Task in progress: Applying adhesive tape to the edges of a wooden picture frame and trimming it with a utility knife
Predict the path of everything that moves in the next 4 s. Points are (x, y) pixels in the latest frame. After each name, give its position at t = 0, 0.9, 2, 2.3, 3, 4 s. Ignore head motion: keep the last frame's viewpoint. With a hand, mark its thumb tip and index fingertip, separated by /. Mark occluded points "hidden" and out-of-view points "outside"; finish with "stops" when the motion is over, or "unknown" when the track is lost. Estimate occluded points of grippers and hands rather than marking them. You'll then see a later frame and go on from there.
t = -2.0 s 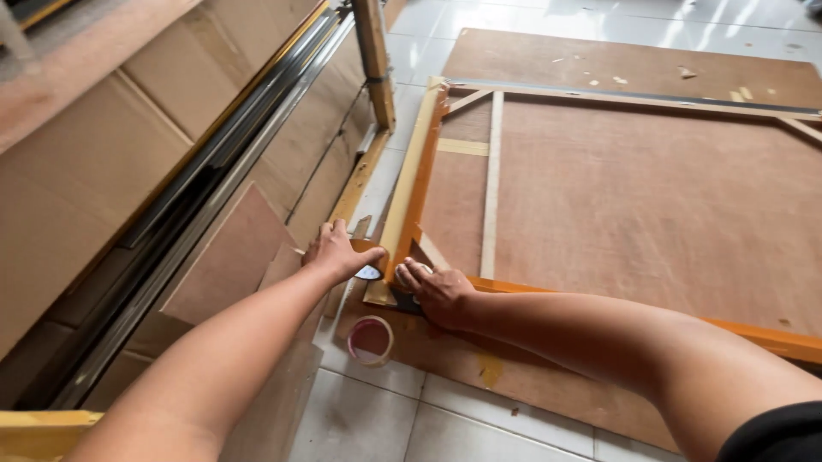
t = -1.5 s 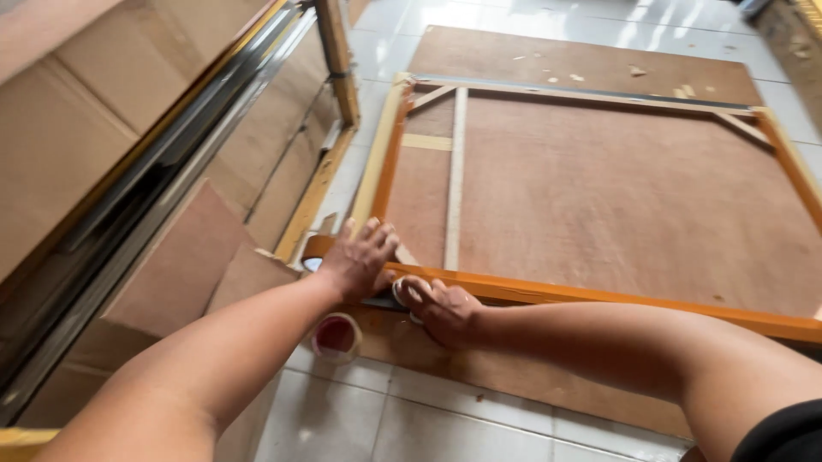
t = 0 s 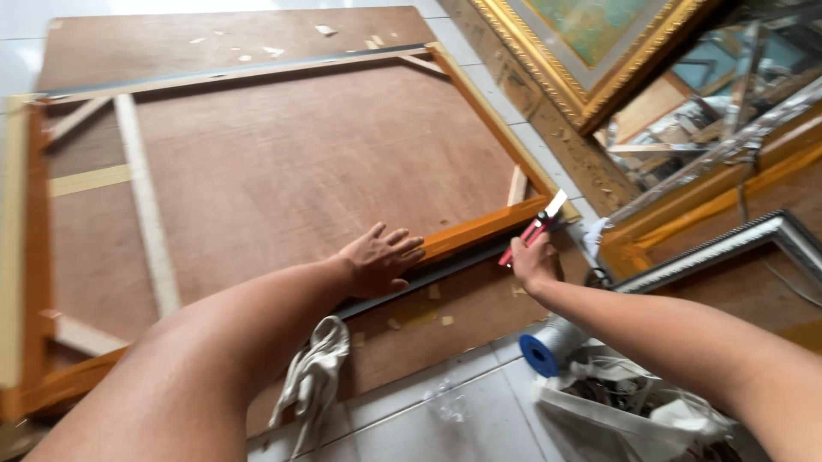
red utility knife: (533, 230) (42, 401) outside (36, 432) outside (28, 402)
left hand: (400, 286)/(419, 252) outside outside outside outside (62, 430)/(81, 378)
right hand: (515, 245)/(527, 244) (81, 392)/(105, 393) (55, 436)/(82, 439) (92, 436)/(106, 430) outside/(35, 447) (96, 376)/(130, 395)

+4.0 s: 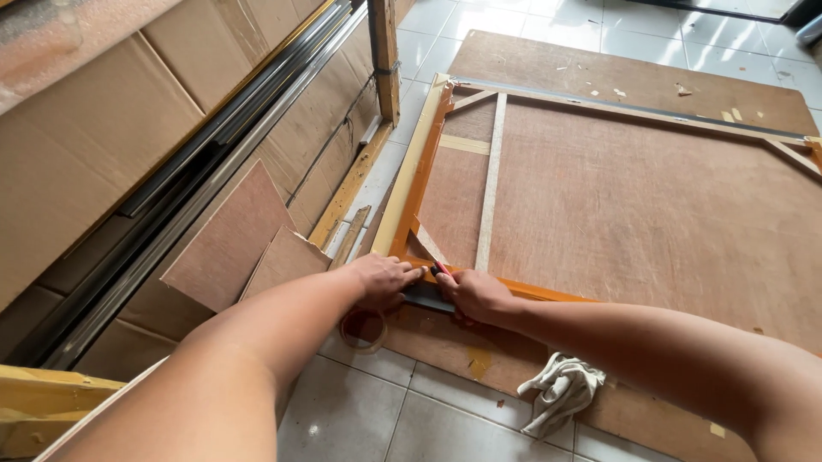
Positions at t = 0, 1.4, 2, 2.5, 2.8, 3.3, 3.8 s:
red utility knife: (443, 273) (445, 274) (475, 285) (471, 280) (463, 279) (460, 281) (476, 281)
left hand: (400, 297)/(419, 273) (396, 291)/(418, 261) (417, 283)/(422, 270) (426, 296)/(428, 274) (425, 294)/(426, 273) (400, 284)/(391, 268) (416, 300)/(431, 272)
right hand: (442, 278)/(447, 304) (450, 285)/(472, 318) (477, 296)/(490, 320) (476, 294)/(486, 313) (466, 292)/(477, 312) (462, 293)/(472, 317) (479, 275)/(472, 303)

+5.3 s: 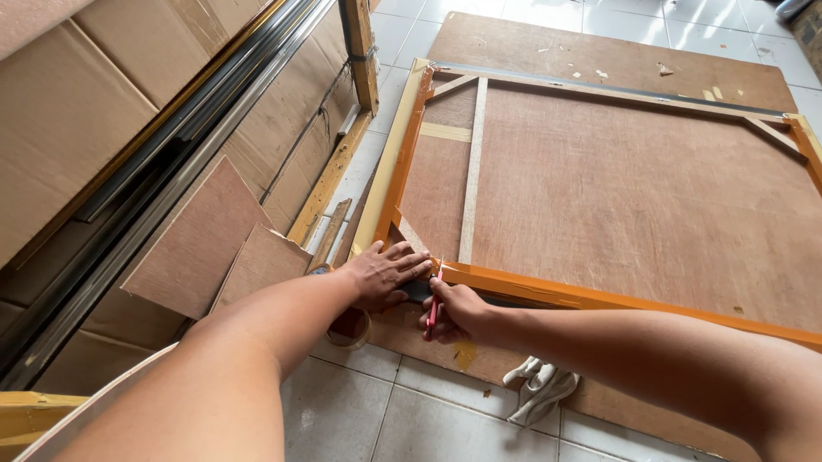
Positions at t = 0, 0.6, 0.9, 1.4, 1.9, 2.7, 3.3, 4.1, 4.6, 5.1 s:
red utility knife: (434, 302) (449, 325) (469, 305) (462, 307) (457, 300) (488, 300) (470, 304) (473, 304) (471, 311) (640, 295)
left hand: (402, 297)/(429, 262) (416, 296)/(438, 262) (420, 283)/(437, 260) (417, 303)/(446, 271) (424, 306)/(451, 268) (433, 282)/(438, 267) (432, 282)/(465, 265) (435, 290)/(465, 266) (432, 291)/(463, 264) (467, 330)/(487, 283)
right hand: (436, 279)/(426, 306) (451, 304)/(441, 331) (472, 281)/(460, 302) (458, 288)/(451, 318) (456, 277)/(450, 308) (493, 278)/(480, 300) (470, 280)/(461, 306) (470, 279)/(462, 306) (469, 294)/(459, 324) (640, 290)/(626, 314)

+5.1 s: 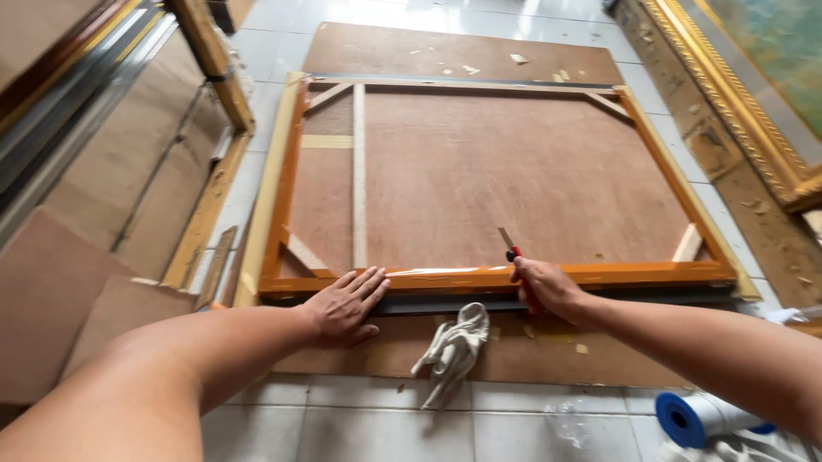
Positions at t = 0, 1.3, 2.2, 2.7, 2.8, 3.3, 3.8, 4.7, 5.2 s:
red utility knife: (519, 263) (704, 276) (736, 274) (718, 268) (714, 261) (728, 258) (713, 295) (689, 291) (688, 292)
left hand: (373, 332)/(386, 281) (545, 324)/(572, 274) (540, 311)/(560, 269) (535, 301)/(550, 279) (531, 308)/(545, 278) (607, 317)/(593, 285) (688, 315)/(663, 284) (651, 296)/(661, 281) (635, 292)/(651, 281)
right hand: (518, 259)/(512, 282) (700, 276)/(713, 301) (735, 275)/(750, 304) (719, 269)/(734, 296) (716, 263)/(725, 285) (729, 260)/(731, 291) (724, 281)/(697, 298) (702, 273)/(677, 289) (698, 272)/(674, 292)

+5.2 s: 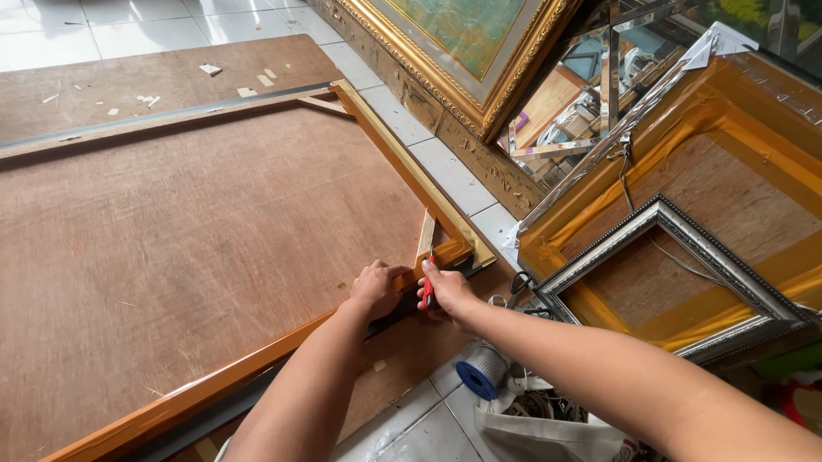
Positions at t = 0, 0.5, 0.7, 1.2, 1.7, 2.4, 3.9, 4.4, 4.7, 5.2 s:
white cloth rag: outside outside outside outside outside outside (176, 398) (409, 287) (274, 351) outside
red utility knife: (428, 281) (448, 281) (468, 247) (484, 250) (480, 248) (361, 375) hidden (377, 368) stops
left hand: (395, 293)/(407, 273) (401, 293)/(409, 271) (402, 296)/(408, 272) (403, 295)/(409, 272) (403, 296)/(411, 273) (181, 413)/(195, 371) (150, 421)/(132, 409) (130, 438)/(83, 447) (95, 454)/(64, 437) outside
right hand: (425, 259)/(420, 283) (443, 272)/(437, 286) (473, 245)/(482, 268) (482, 248)/(495, 267) (482, 248)/(493, 262) (347, 394)/(346, 371) (204, 398)/(200, 372) (413, 293)/(417, 273) (279, 360)/(275, 335) outside/(58, 434)

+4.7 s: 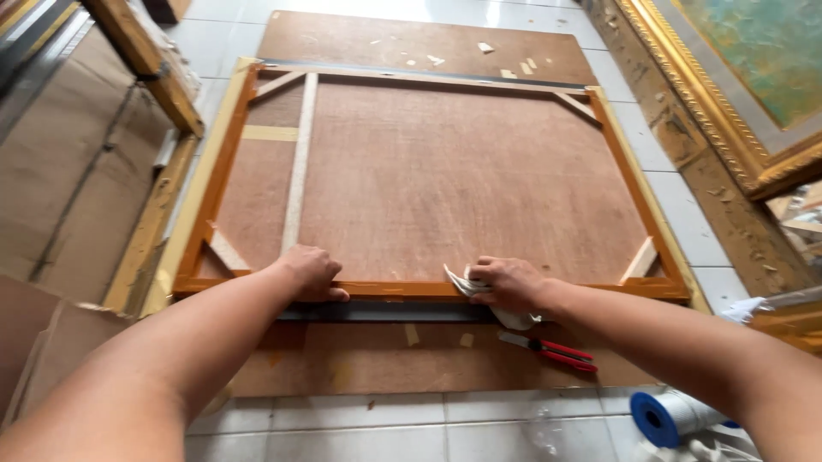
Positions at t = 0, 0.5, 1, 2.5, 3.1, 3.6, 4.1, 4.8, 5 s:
white cloth rag: (482, 291) (345, 287) (339, 292) (563, 299) (656, 333) (679, 326) (659, 305) (441, 307) (386, 359)
left hand: (343, 298)/(327, 278) (267, 297)/(272, 259) (257, 301)/(267, 266) (384, 337)/(396, 277) (532, 330)/(530, 281) (529, 326)/(532, 277) (524, 326)/(529, 277) (411, 316)/(430, 267) (314, 297)/(324, 249)
right hand: (471, 302)/(474, 282) (326, 292)/(331, 274) (307, 293)/(321, 279) (578, 307)/(570, 282) (667, 321)/(648, 281) (685, 303)/(665, 283) (653, 310)/(652, 281) (465, 327)/(447, 293) (356, 360)/(363, 343)

